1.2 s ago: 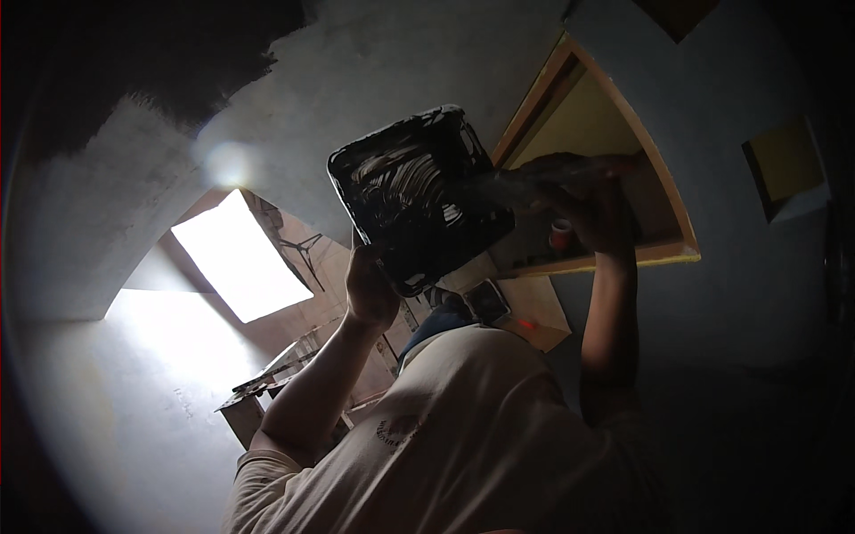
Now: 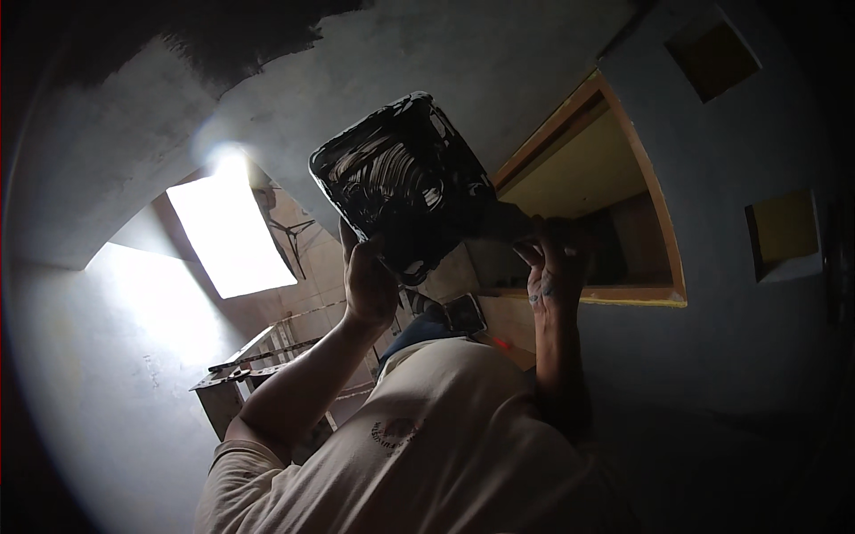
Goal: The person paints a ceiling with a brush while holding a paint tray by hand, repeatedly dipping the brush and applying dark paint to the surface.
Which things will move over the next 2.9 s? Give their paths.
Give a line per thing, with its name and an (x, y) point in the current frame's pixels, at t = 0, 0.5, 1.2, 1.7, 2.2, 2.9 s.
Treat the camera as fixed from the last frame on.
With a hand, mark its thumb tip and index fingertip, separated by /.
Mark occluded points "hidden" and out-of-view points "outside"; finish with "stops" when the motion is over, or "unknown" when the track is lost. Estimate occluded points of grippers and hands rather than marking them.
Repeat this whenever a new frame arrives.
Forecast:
wide paintbrush: (524, 228) (560, 214) (547, 199) (541, 52) outside outside
left hand: (377, 244)/(370, 200) (374, 245)/(370, 205) (371, 238)/(371, 203) (368, 240)/(383, 209) (368, 251)/(376, 215) (363, 249)/(373, 221)
right hand: (535, 227)/(542, 219) (581, 227)/(573, 217) (560, 200)/(549, 186) (552, 59)/(542, 36) outside outside

